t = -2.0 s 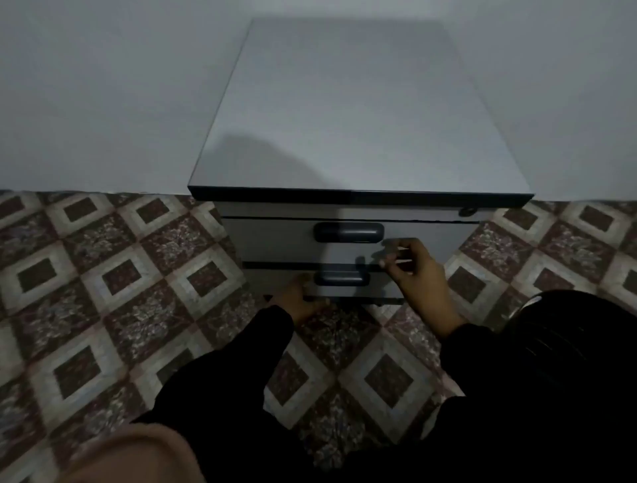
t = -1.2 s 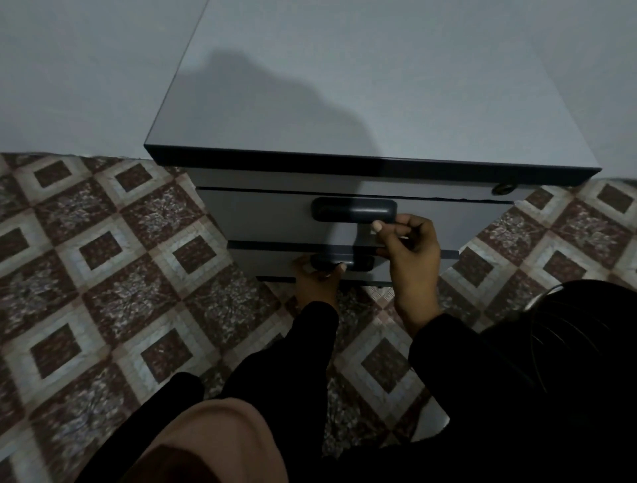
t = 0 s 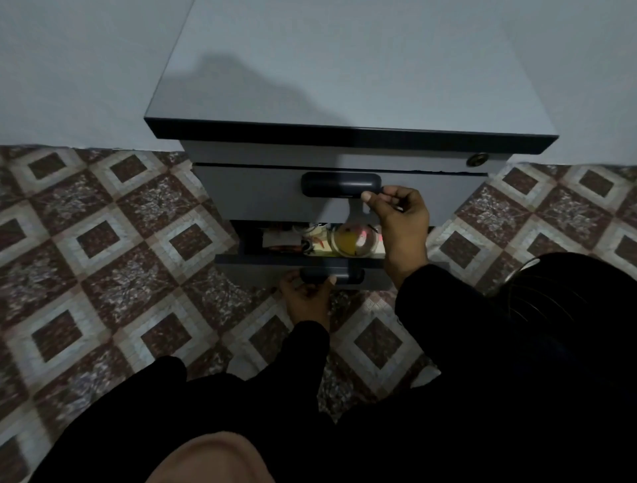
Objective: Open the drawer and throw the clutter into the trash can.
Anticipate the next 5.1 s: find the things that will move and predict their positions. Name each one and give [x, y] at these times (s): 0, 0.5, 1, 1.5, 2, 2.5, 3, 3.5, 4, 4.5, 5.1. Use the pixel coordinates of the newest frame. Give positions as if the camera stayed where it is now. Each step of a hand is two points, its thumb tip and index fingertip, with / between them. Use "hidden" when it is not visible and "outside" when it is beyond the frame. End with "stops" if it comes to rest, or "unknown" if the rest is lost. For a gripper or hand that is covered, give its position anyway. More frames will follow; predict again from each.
grey lower cabinet drawer: [323, 265] [332, 272] [331, 288] [329, 308] [330, 329] [328, 334] [334, 317] stops
black round trash can: [572, 314] [572, 314] [572, 314] [572, 314] [572, 314] [572, 314] [572, 314] [568, 321] [535, 329] [529, 329] [483, 309]
left hand: [333, 279]/[305, 272] [290, 272]/[262, 248] [276, 290]/[252, 272] [260, 346]/[236, 283] [249, 379]/[225, 319] [245, 387]/[222, 333] [247, 387]/[220, 335] [414, 321]/[383, 278] [544, 329]/[527, 286] [509, 328]/[500, 284] [454, 318]/[443, 276]
right hand: [364, 194]/[383, 190] [382, 282]/[399, 268] [392, 304]/[405, 296] [415, 367]/[421, 300] [428, 402]/[430, 337] [425, 424]/[434, 349] [426, 418]/[433, 353] [527, 350]/[544, 292] outside [636, 371]/outside [564, 331]/[572, 311]

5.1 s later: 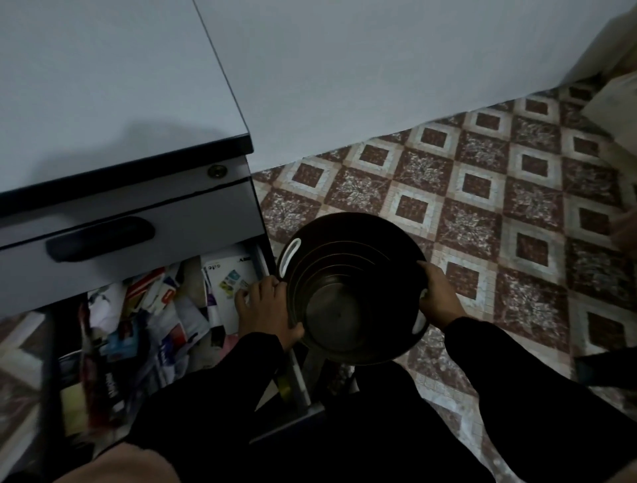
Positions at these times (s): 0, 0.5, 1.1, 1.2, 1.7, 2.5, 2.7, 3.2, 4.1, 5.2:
white printed package: [231, 284] [231, 284] [231, 284] [231, 284] [231, 284] [223, 278] [218, 290] [220, 324] [320, 303] hidden
long red and white package: hidden hidden hidden hidden [76, 324] [82, 334] [64, 339] [73, 404] [235, 338] hidden
left hand: [303, 315]/[283, 278] [272, 304]/[252, 280] [132, 358]/[97, 329] [130, 368]/[86, 334] [144, 355]/[107, 326] [126, 357]/[114, 337] [93, 369]/[87, 340] [65, 414]/[56, 369] [228, 335]/[222, 284] [213, 319]/[211, 290]
right hand: [399, 286]/[406, 264] [385, 280]/[387, 253] [227, 328]/[238, 285] [221, 339]/[231, 292] [208, 316]/[199, 284] [210, 329]/[216, 289] [218, 320]/[218, 287] [244, 344]/[226, 305] [349, 314]/[339, 266] [283, 308]/[283, 280]

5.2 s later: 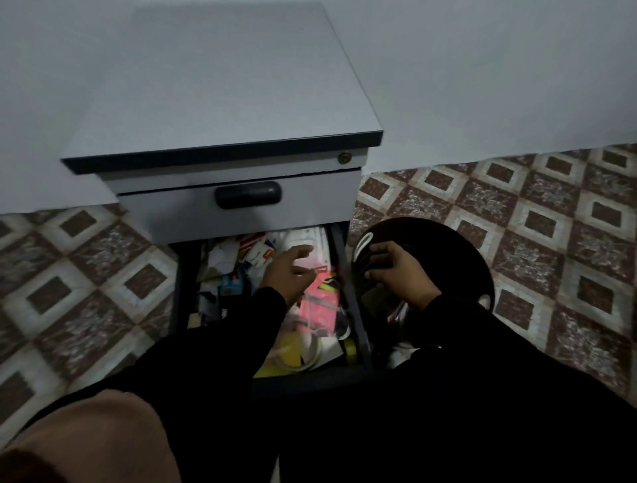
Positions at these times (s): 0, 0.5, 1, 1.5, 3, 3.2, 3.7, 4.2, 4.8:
blue pen package bunch: [232, 285] [232, 285] [232, 285] [223, 293] [241, 297] [244, 294] [236, 291] [224, 288] [222, 294]
clear bear-shaped plastic lid: [323, 311] [323, 311] [313, 304] [312, 312] [289, 313] [283, 311] [272, 322] [269, 325] [287, 309]
left hand: [310, 274]/[310, 252] [238, 314]/[220, 288] [245, 296]/[225, 273] [225, 306]/[216, 297] [239, 312]/[228, 307] [241, 313]/[230, 308] [236, 314]/[224, 306] [227, 312]/[210, 308] [227, 317]/[210, 313]
right hand: [367, 276]/[369, 255] [302, 309]/[311, 283] [294, 307]/[311, 281] [306, 318]/[315, 291] [291, 312]/[284, 305] [288, 308]/[281, 302] [284, 326]/[279, 318] [275, 334]/[283, 294] [294, 312]/[300, 272]

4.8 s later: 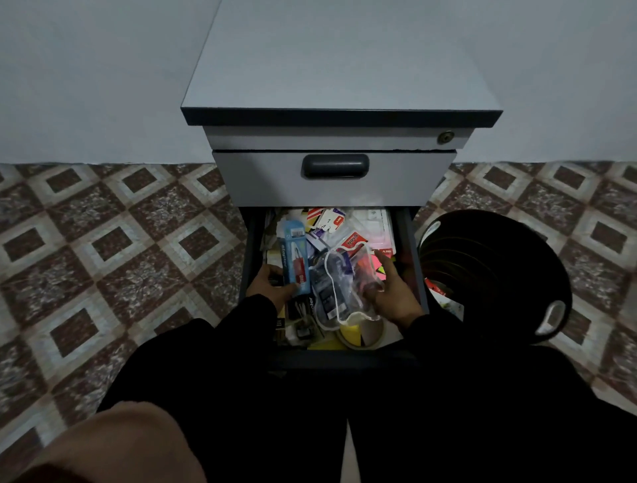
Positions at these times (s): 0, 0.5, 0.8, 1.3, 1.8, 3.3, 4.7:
blue pen package bunch: [296, 261] [316, 264] [376, 245] [502, 212] [508, 244] hidden hidden
clear bear-shaped plastic lid: [353, 285] [367, 285] [414, 267] [489, 255] [488, 278] hidden [449, 277]
clear plastic case with dark label: [330, 304] [330, 304] [330, 304] [330, 304] hidden [411, 307] [398, 297]
black stapler blister package: [300, 313] [300, 313] [300, 313] [300, 313] [300, 313] [300, 313] [324, 302]
left hand: [298, 284]/[282, 278] [311, 289]/[298, 281] [364, 274]/[355, 262] [480, 240]/[475, 226] [493, 265]/[483, 250] [318, 306]/[311, 284] [326, 313]/[324, 279]
right hand: [367, 289]/[374, 250] [388, 297]/[378, 270] [443, 283]/[438, 258] [553, 268]/[547, 238] [539, 275]/[535, 252] [417, 293]/[412, 264] [412, 295]/[404, 274]

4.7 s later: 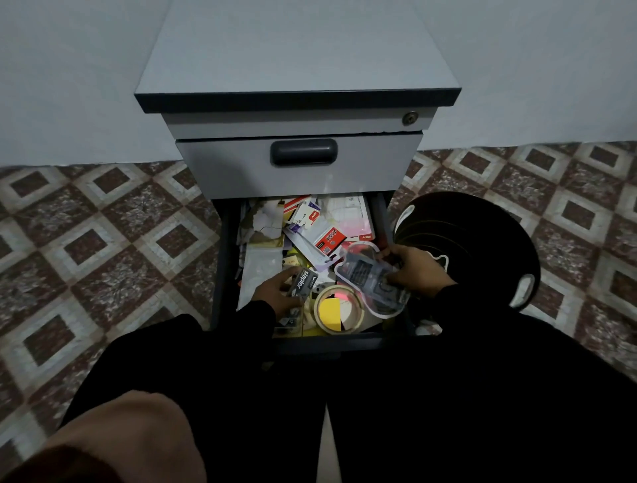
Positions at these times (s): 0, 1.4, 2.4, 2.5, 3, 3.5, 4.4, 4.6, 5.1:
clear plastic case with dark label: [370, 279] [486, 265] hidden hidden hidden hidden [429, 274] stops
black stapler blister package: [300, 289] [435, 261] hidden hidden hidden hidden hidden hidden hidden
white and pink stapler set package: [349, 218] [349, 218] [349, 218] [349, 218] [349, 218] [347, 211] [346, 235] stops
torn white cardboard packaging: [263, 222] [263, 222] [263, 222] [263, 222] [263, 222] [272, 220] [277, 251] [280, 257] [280, 259]
long white paper sleeve: [259, 274] [259, 274] [259, 274] [259, 274] [259, 274] [259, 274] [292, 319] [304, 320] [304, 320]
left hand: [303, 300]/[301, 268] [436, 262]/[438, 241] [312, 253]/[311, 235] [292, 258]/[287, 239] [293, 245]/[267, 212] [303, 221]/[281, 197] [298, 274]/[280, 245] [277, 281]/[267, 250] [286, 279]/[267, 245]
right hand: [387, 277]/[378, 257] [511, 260]/[503, 243] [382, 260]/[381, 244] [367, 264]/[363, 246] [324, 249]/[332, 215] [312, 236]/[322, 199] [332, 276]/[337, 238] [340, 269]/[350, 237] [342, 271]/[348, 242]

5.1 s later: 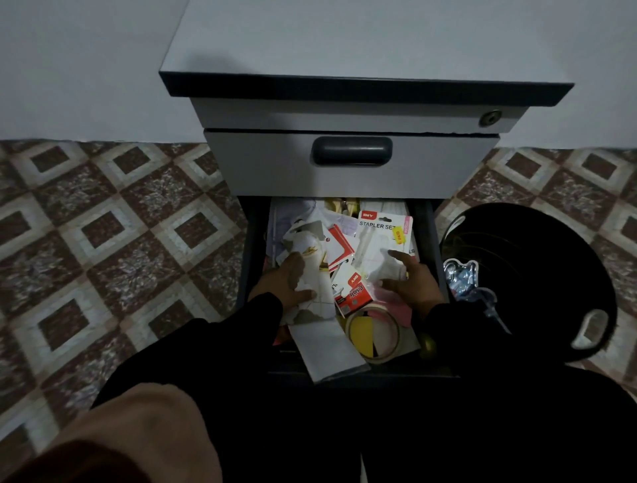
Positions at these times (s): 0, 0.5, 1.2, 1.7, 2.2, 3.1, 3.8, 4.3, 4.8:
white and pink stapler set package: [382, 247] [382, 253] [385, 254] [403, 249] [440, 259] [536, 270] [491, 309] stops
torn white cardboard packaging: [307, 267] [306, 274] [316, 274] [317, 278] [361, 284] [497, 268] hidden hidden hidden
red and white card packaging bunch: [336, 245] [336, 245] [336, 245] [336, 245] [336, 245] [336, 245] [336, 245] [324, 253] [320, 249]
left hand: [314, 292]/[294, 250] [309, 285]/[299, 254] [319, 279]/[303, 259] [308, 285]/[301, 257] [358, 286]/[355, 250] [505, 269]/[496, 239] [420, 269]/[418, 245] [315, 291]/[303, 266] [314, 270]/[290, 244]
right hand: [378, 287]/[386, 255] [380, 283]/[378, 259] [392, 276]/[393, 251] [414, 276]/[417, 247] [465, 289]/[466, 252] [575, 283]/[576, 259] [494, 277]/[493, 252] [372, 277]/[377, 252] [340, 256]/[351, 227]

